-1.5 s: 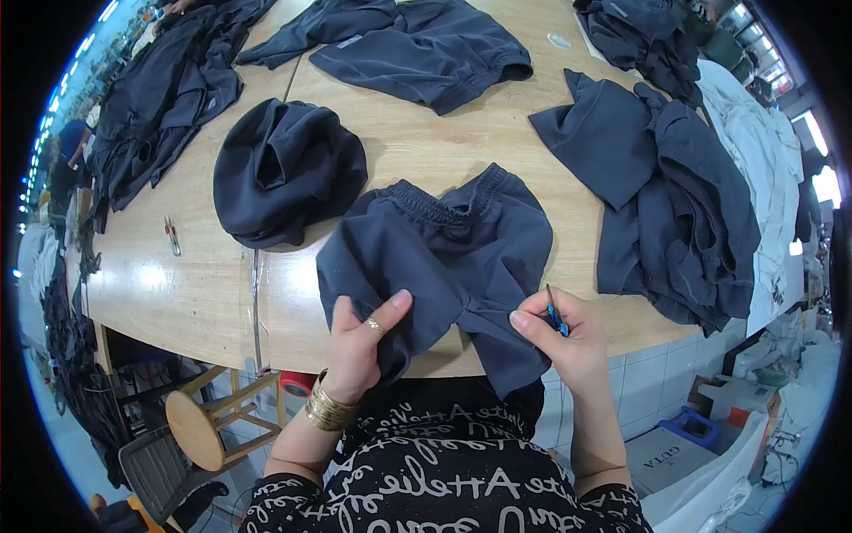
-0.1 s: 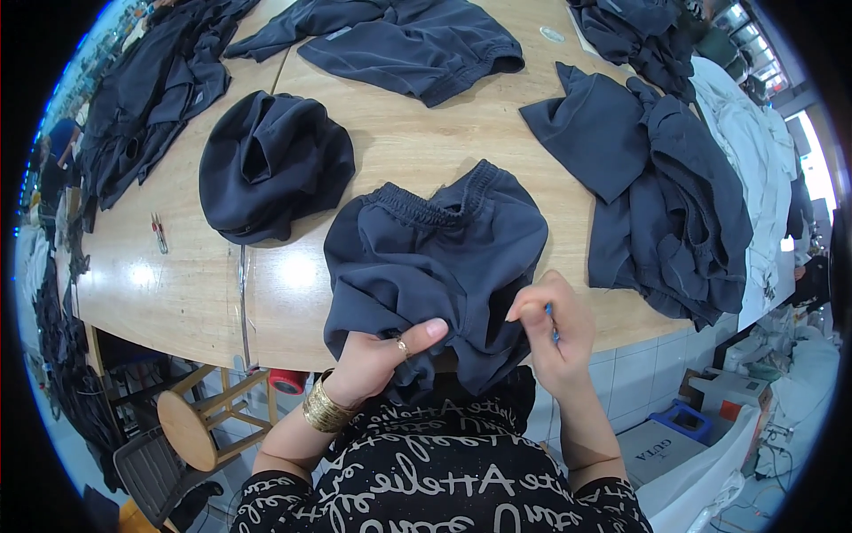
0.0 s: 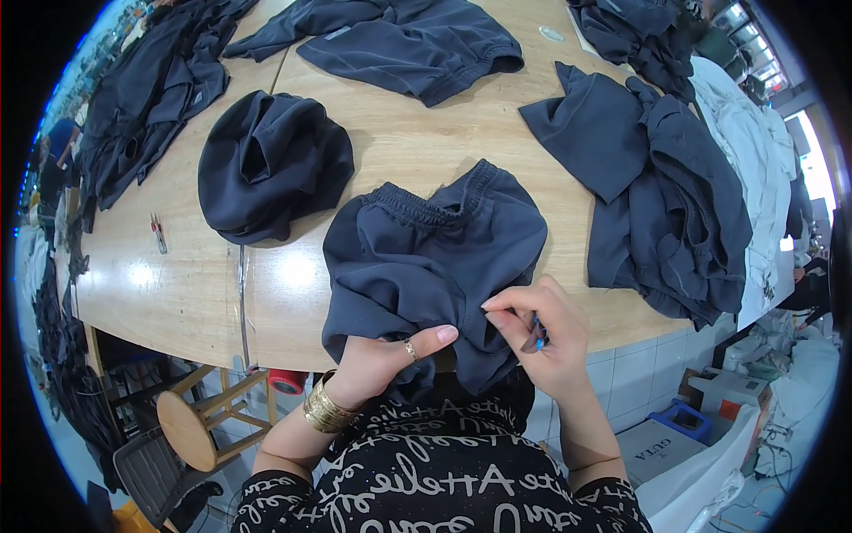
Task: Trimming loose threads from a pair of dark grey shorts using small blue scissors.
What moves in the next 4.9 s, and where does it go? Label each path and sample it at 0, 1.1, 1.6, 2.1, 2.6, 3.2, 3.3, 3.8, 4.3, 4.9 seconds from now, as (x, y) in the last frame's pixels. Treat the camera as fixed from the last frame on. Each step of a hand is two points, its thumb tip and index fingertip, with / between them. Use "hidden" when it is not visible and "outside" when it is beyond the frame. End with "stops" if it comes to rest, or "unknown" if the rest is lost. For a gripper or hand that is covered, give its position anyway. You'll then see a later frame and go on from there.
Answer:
dark grey shorts: (437, 273) (436, 268) (431, 270) (432, 258) (450, 230) (452, 246) (447, 260) stops
small blue scissors: (538, 333) (570, 283) (644, 279) (626, 283) (698, 278) (667, 289) (602, 325) (501, 328) (504, 310) (523, 298)
left hand: (446, 336)/(433, 287) (418, 303)/(403, 269) (384, 287)/(373, 252) (353, 276)/(355, 240) (347, 291)/(329, 201) (337, 304)/(310, 209) (332, 331)/(331, 257) (422, 344)/(442, 317) (414, 363)/(430, 286) (444, 379)/(467, 341)
right hand: (499, 319)/(497, 305) (526, 289)/(529, 295) (634, 267)/(615, 280) (596, 270)/(604, 263) (676, 255)/(673, 249) (640, 283)/(648, 240) (588, 320)/(592, 272) (478, 321)/(470, 288) (490, 316)/(492, 270) (514, 296)/(514, 260)

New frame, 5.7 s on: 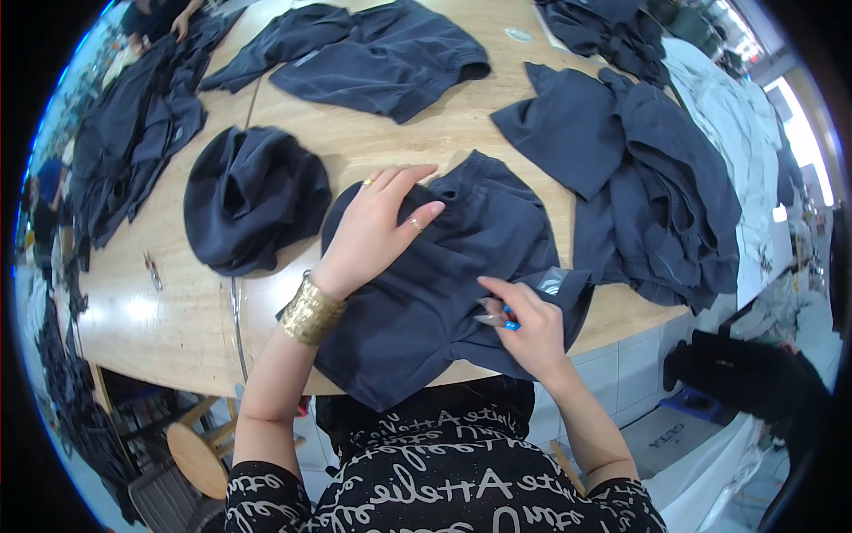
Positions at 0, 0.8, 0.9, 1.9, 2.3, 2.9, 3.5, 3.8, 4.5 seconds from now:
dark grey shorts: (439, 273) (470, 274) (463, 278) (453, 267) (454, 262) (445, 253) (421, 276) (410, 249) (400, 270)
small blue scissors: (501, 317) (605, 295) (594, 293) (584, 270) (585, 323) (553, 320) (569, 240) (552, 267) (448, 362)
left hand: (435, 207)/(431, 171) (460, 198)/(458, 169) (486, 226)/(494, 191) (496, 270)/(499, 247) (522, 340)/(548, 333) (518, 303)/(512, 292) (453, 205)/(439, 197) (373, 310)/(379, 284) (408, 364)/(410, 351)
right hand: (496, 308)/(486, 281) (592, 286)/(599, 280) (578, 292)/(586, 283) (571, 264)/(579, 244) (559, 326)/(557, 326) (522, 329)/(521, 307) (527, 227)/(539, 228) (521, 260)/(530, 258) (443, 362)/(444, 351)

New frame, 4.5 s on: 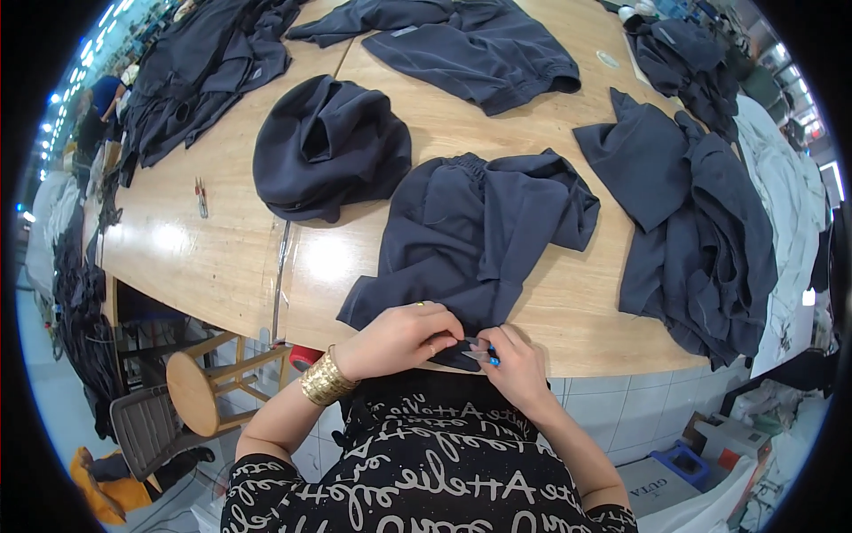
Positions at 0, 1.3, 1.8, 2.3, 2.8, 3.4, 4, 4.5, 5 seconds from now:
dark grey shorts: (466, 253) (492, 283) (528, 228) (525, 259) (526, 254) (535, 260) (535, 266) (531, 221) (480, 223)
small blue scissors: (483, 354) (504, 161) (701, 252) (644, 304) (675, 298) (687, 292) (699, 300) (670, 275) (637, 249)
left hand: (450, 345)/(455, 333) (473, 240)/(480, 205) (371, 205)/(377, 188) (372, 249)/(362, 239) (338, 214)/(342, 227) (357, 202)/(367, 212) (370, 214)/(377, 226) (281, 287)/(295, 306) (401, 252)/(404, 247)
right hand: (478, 353)/(483, 343) (487, 179)/(513, 190) (675, 248)/(683, 241) (631, 299)/(619, 308) (653, 282)/(652, 283) (673, 268)/(673, 264) (691, 270)/(692, 267) (669, 24)/(669, 7) (616, 240)/(625, 225)

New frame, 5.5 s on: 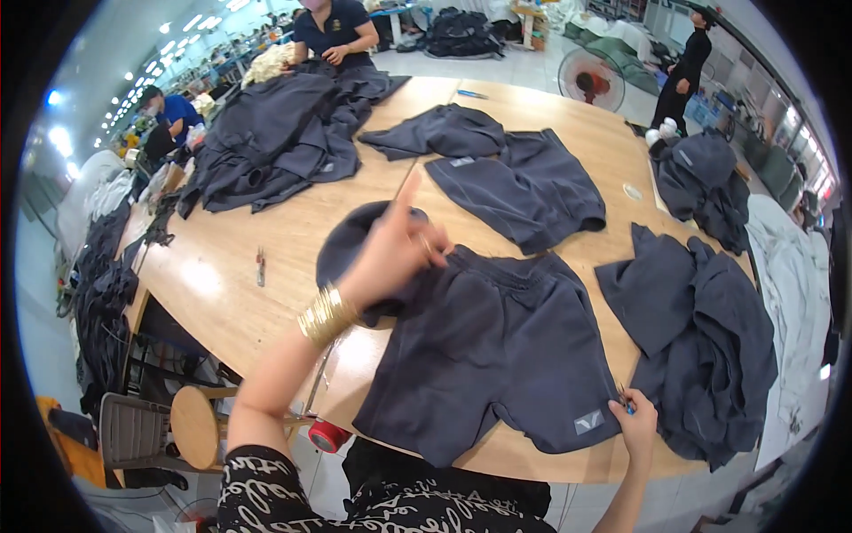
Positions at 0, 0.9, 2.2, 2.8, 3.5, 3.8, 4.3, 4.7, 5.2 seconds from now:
dark grey shorts: (493, 349) (504, 356) (511, 386) (512, 389) (512, 388) (510, 389) (510, 386) (514, 388) (516, 391)
small blue scissors: (626, 402) (594, 415) (560, 419) (557, 398) (541, 401) (572, 399) (551, 410) stops
left hand: (435, 232)/(415, 178) (512, 290)/(504, 284) (517, 357)/(506, 358) (517, 366)/(508, 364) (516, 379)/(508, 365) (512, 380)/(503, 363) (508, 358)/(502, 347) (520, 379)/(512, 316) (527, 382)/(517, 310)
right hand: (611, 406)/(623, 396) (578, 402)/(582, 396) (532, 412)/(546, 404) (536, 390)/(542, 389) (525, 392)/(538, 384) (542, 404)/(549, 400) (522, 408)/(544, 388) (530, 404)/(556, 385) (534, 401)/(554, 394)

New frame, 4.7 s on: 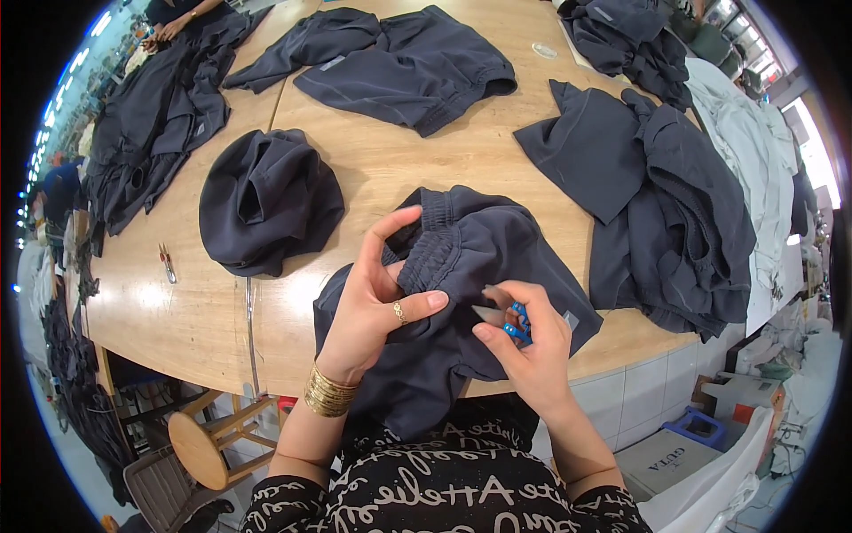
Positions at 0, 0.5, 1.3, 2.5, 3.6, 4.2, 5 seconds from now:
small blue scissors: (507, 321) (501, 316) (498, 312) (653, 304) (545, 274) (529, 263) (539, 299)
left hand: (447, 297)/(418, 219) (457, 300)/(420, 211) (454, 302)/(422, 211) (365, 257)/(363, 205) (511, 244)/(506, 237) (511, 239)/(504, 237) (506, 269)/(506, 250)
right hand: (472, 323)/(499, 292) (477, 317)/(499, 303) (476, 312)/(498, 302) (635, 286)/(641, 285) (534, 277)/(549, 277) (521, 266)/(539, 264) (529, 279)/(524, 286)

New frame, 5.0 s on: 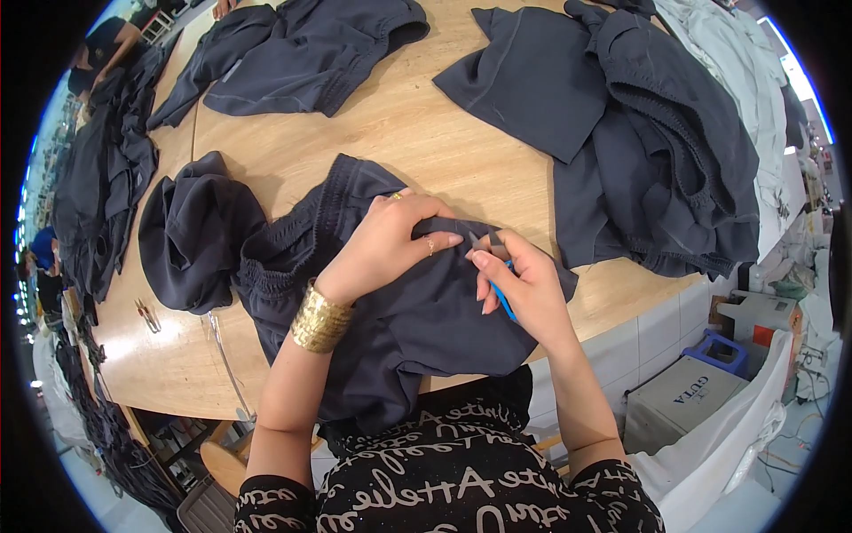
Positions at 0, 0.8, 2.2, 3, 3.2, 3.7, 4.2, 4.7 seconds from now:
dark grey shorts: (406, 296) (390, 312) (384, 319) (381, 312) (382, 313) (384, 313) (383, 321) (385, 299)
small blue scissors: (495, 273) (483, 280) (506, 293) (494, 288) (486, 284) (485, 283) (511, 297) (552, 270)
left hand: (450, 244)/(447, 221) (435, 275)/(428, 249) (444, 283)/(436, 257) (425, 259)/(429, 255) (433, 263)/(436, 258) (431, 264)/(440, 257) (440, 279)/(446, 264) (367, 214)/(352, 206)
right hand: (477, 253)/(476, 260) (458, 284)/(461, 287) (458, 273)/(469, 252) (462, 289)/(488, 272) (458, 284)/(482, 270) (454, 280)/(478, 268) (456, 277)/(474, 271) (518, 263)/(534, 263)

